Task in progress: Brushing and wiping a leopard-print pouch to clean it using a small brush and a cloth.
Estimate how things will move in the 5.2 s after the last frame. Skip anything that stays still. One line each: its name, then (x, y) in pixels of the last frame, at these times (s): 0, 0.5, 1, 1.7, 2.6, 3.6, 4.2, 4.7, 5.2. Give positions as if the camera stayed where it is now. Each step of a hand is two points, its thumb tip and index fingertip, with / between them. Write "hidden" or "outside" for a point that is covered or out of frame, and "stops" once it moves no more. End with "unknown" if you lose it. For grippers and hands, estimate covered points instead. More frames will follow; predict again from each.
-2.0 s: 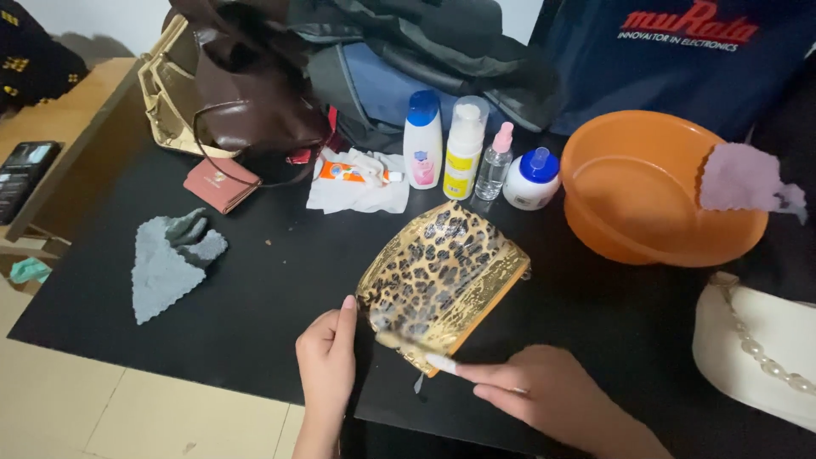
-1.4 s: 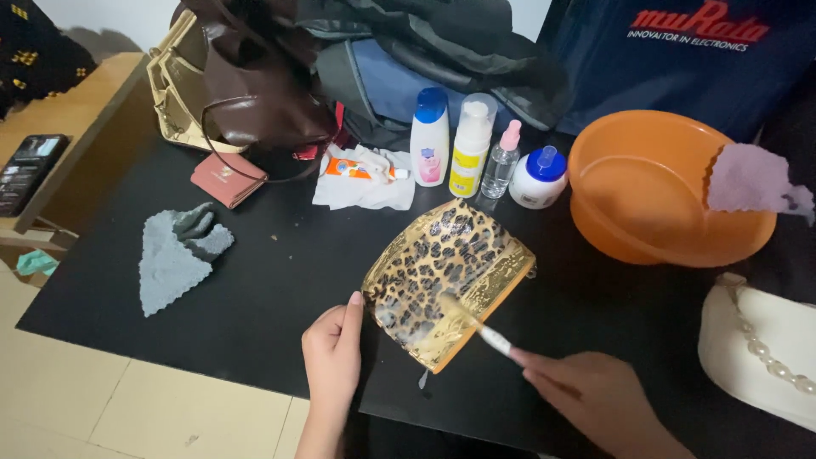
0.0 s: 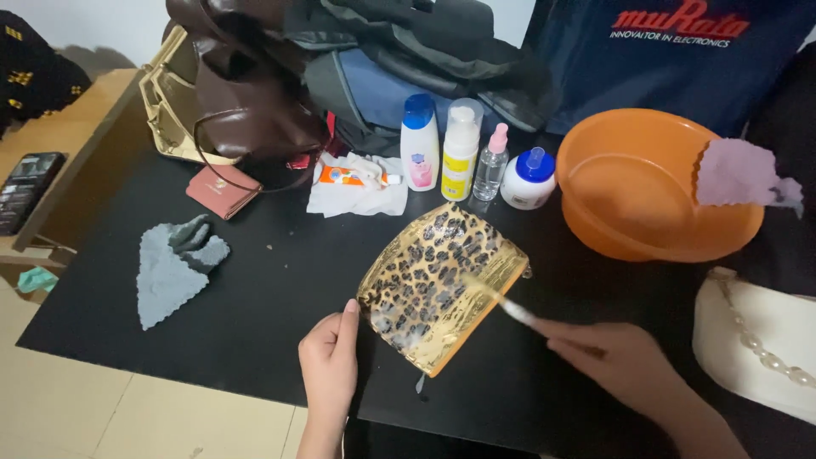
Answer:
white-handled toothbrush: (518, 312) (514, 275) (520, 251) (501, 257) (458, 317) (518, 314) (514, 360) (516, 357) (537, 320)
left hand: (351, 306)/(333, 354) (352, 306)/(334, 352) (353, 305)/(335, 351) (357, 304)/(341, 350) (351, 304)/(350, 319) (322, 312)/(321, 324) stops
right hand: (555, 351)/(534, 320) (546, 305)/(526, 282) (544, 273)/(533, 253) (519, 273)/(508, 258) (471, 334)/(462, 315) (552, 357)/(530, 322) (553, 403)/(530, 375) (556, 402)/(533, 366) (567, 369)/(553, 335)

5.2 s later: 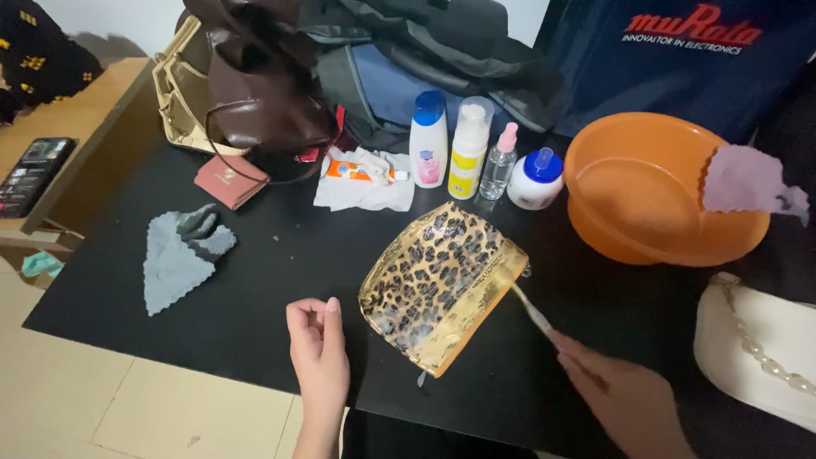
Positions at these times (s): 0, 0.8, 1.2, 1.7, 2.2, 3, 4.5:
leopard-print pouch with gold trim: (441, 286) (441, 286) (441, 286) (441, 286) (441, 286) (428, 294) (425, 295)
white-handled toothbrush: (539, 320) (529, 288) (468, 368) (535, 333) (561, 295) (522, 329) (533, 320)
right hand: (568, 370)/(555, 335) (556, 326)/(542, 300) (507, 390)/(478, 374) (562, 368)/(553, 334) (595, 326)/(581, 300) (560, 375)/(548, 364) (558, 366)/(551, 331)

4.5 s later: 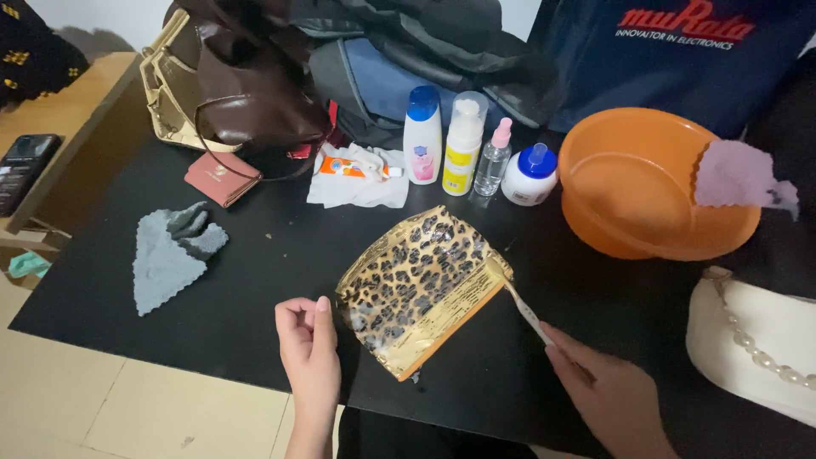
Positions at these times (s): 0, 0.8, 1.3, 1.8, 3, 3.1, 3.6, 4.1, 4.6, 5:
white-handled toothbrush: (529, 315) (455, 394) (476, 363) (530, 320) (534, 301) (539, 301) (542, 322) (540, 311) (547, 308) (538, 319)
right hand: (554, 360)/(546, 326) outside (512, 380)/(494, 377) (558, 362)/(553, 353) (560, 347)/(550, 314) (564, 345)/(557, 314) (573, 368)/(562, 334) (568, 356)/(559, 326) (574, 355)/(566, 327) (565, 362)/(555, 333)

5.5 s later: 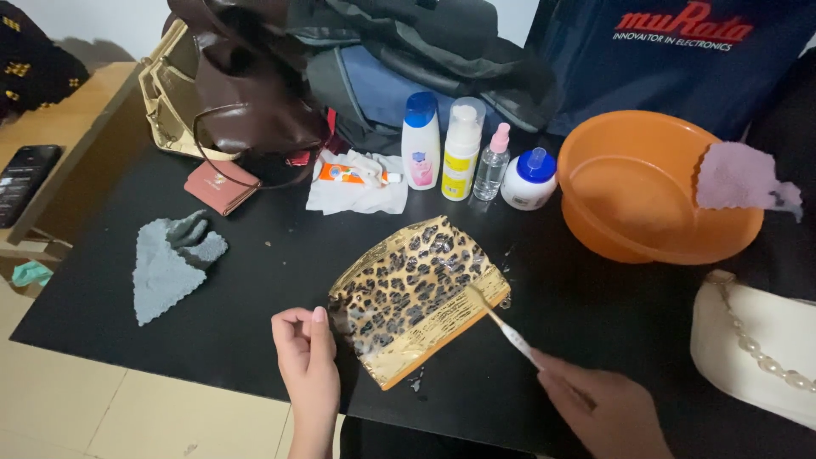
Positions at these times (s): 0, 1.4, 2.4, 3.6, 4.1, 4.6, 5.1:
white-handled toothbrush: (515, 338) (515, 340) (475, 392) (492, 345) (432, 393) (408, 393) (400, 363)
left hand: (317, 314)/(316, 323) (316, 314)/(316, 326) (318, 314)/(317, 326) (316, 316)/(315, 325) (311, 317)/(310, 326) (306, 317)/(306, 325) (293, 318)/(294, 328)
right hand: (548, 381)/(532, 348) (548, 376)/(537, 346) (501, 434)/(490, 406) (507, 396)/(507, 387) (448, 428)/(453, 432) (436, 426)/(425, 398) (428, 395)/(419, 373)

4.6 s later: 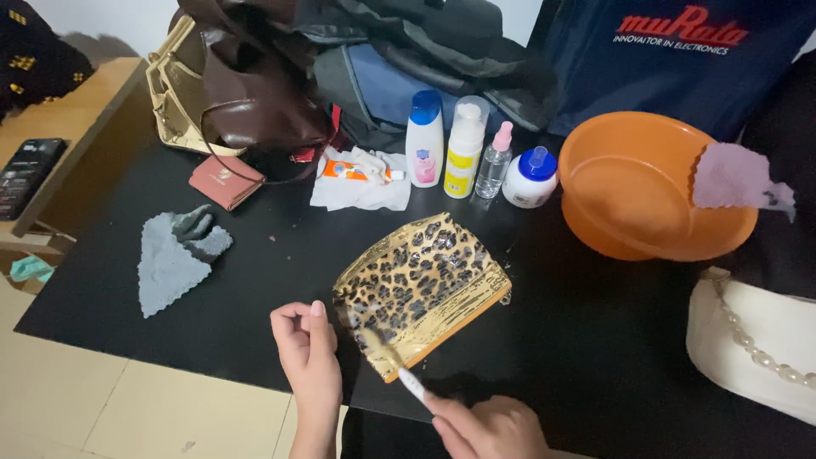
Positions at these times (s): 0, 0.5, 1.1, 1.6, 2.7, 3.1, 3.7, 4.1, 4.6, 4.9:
white-handled toothbrush: (413, 384) (405, 354) (409, 300) (416, 288) (469, 265) (481, 278) (506, 271) (503, 288) (526, 307) (530, 309)
left hand: (314, 308)/(313, 316) (301, 309)/(301, 318) (304, 308)/(303, 318) (341, 295)/(340, 290) (337, 292)/(342, 301) stops
right hand: (441, 416)/(430, 389) (433, 385)/(424, 363) (426, 340)/(418, 317) (433, 323)/(423, 301) (502, 293)/(493, 270) (514, 307)/(501, 284) (531, 304)/(522, 285) (531, 323)/(520, 302) (554, 349)/(542, 323) (556, 359)/(543, 333)

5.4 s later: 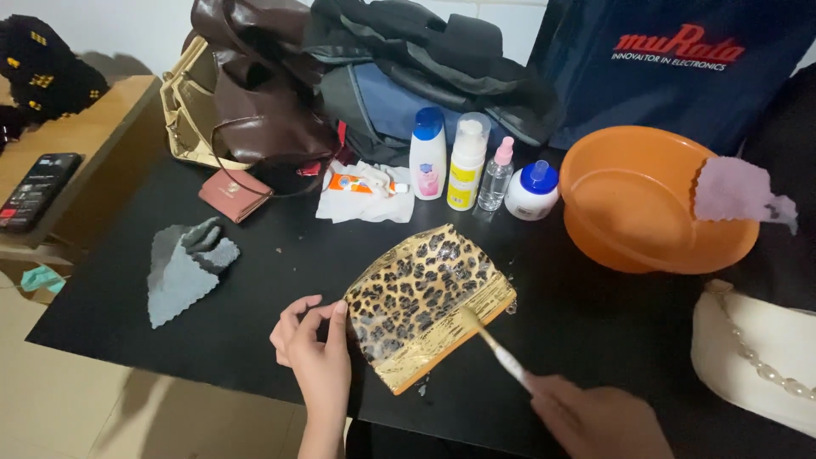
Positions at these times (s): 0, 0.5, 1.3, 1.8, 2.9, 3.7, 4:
white-handled toothbrush: (510, 363) (514, 359) (437, 403) (420, 375) (397, 358) (413, 326) (409, 336)
right hand: (539, 402)/(528, 377) (539, 399)/(538, 382) (467, 437)/(454, 412) (446, 419)/(434, 388) (426, 392)/(415, 362) (428, 367)/(418, 342) (433, 370)/(423, 344)

